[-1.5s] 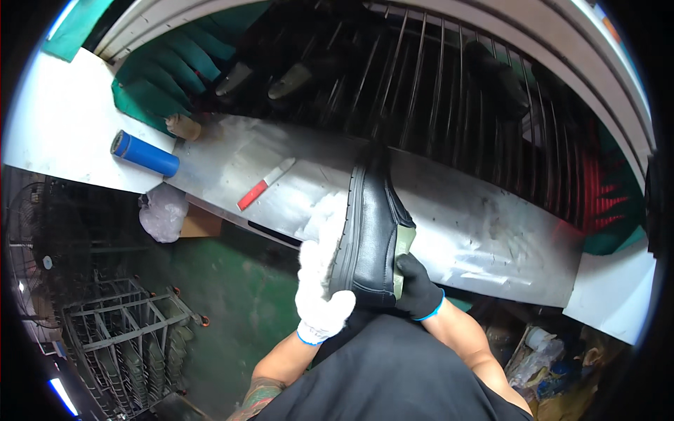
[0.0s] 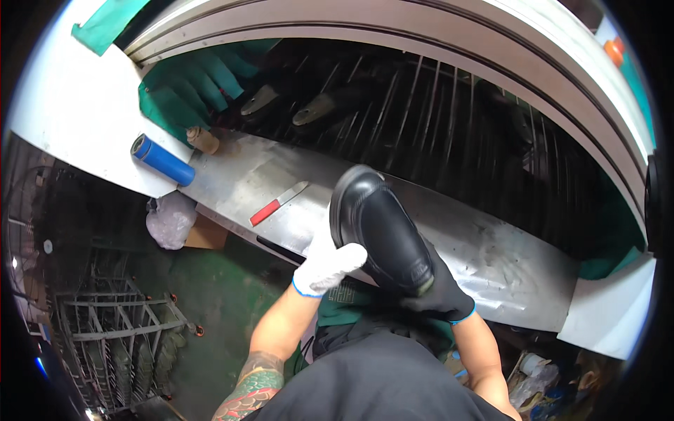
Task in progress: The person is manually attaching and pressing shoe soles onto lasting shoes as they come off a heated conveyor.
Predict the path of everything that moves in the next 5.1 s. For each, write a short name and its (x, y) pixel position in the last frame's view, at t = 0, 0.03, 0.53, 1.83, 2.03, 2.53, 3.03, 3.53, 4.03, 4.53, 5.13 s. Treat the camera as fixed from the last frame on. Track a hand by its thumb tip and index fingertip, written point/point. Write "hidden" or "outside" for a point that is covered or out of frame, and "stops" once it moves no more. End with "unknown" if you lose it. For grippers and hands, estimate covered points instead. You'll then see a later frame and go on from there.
black leather shoe with sole on green last: (381, 232) (383, 227) (374, 229) (382, 243) (389, 246) (498, 132) (472, 91) (479, 99) stops
black leather shoe upper on green last: (329, 103) (329, 103) (329, 103) (329, 103) (329, 103) (329, 103) (329, 103) (329, 103) (345, 105) (323, 177) (288, 240)
black rubber shoe sole: hidden hidden hidden hidden hidden hidden hidden hidden (418, 205) (413, 204) (366, 202)
left hand: (365, 259)/(357, 185) (368, 263)/(357, 195) (363, 283)/(341, 215) (360, 278)/(362, 265) (357, 220)/(357, 227) (350, 240)/(347, 242) (353, 244)/(348, 246) (358, 245)/(355, 243) (329, 139)/(325, 107) (314, 228)/(338, 204) (328, 300)/(271, 249)
right hand: (402, 307)/(407, 230) (401, 302)/(408, 227) (397, 283)/(394, 215) (400, 284)/(383, 254) (413, 291)/(394, 256) (481, 149)/(488, 136) (418, 96)/(419, 81) (448, 112)/(449, 99) (426, 259)/(422, 247) (431, 175)/(435, 155) (397, 173)/(382, 155)

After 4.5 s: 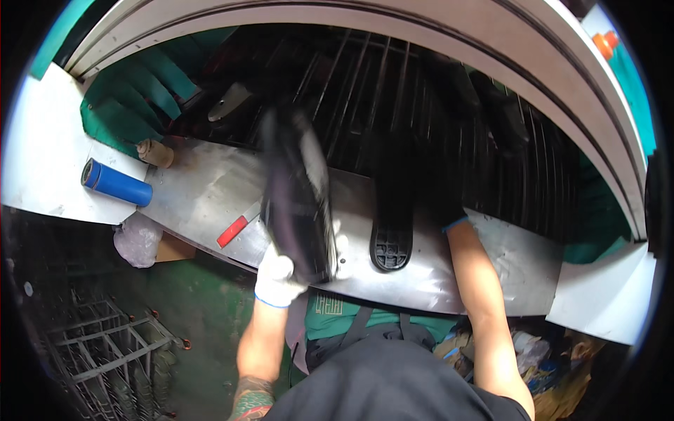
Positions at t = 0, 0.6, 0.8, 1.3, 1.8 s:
black leather shoe upper on green last: (298, 195) (264, 281) (318, 287) (366, 295) (363, 299)
black rubber shoe sole: (394, 202) (352, 224) (372, 228) (357, 225) (354, 233)
left hand: (292, 249)/(315, 214) (317, 324)/(247, 277) (331, 323)/(268, 282) (345, 320)/(292, 276) (344, 320)/(292, 276)
right hand: (413, 170)/(417, 148) (389, 190)/(367, 163) (403, 255)/(387, 182) (390, 312)/(385, 220) (388, 312)/(376, 229)

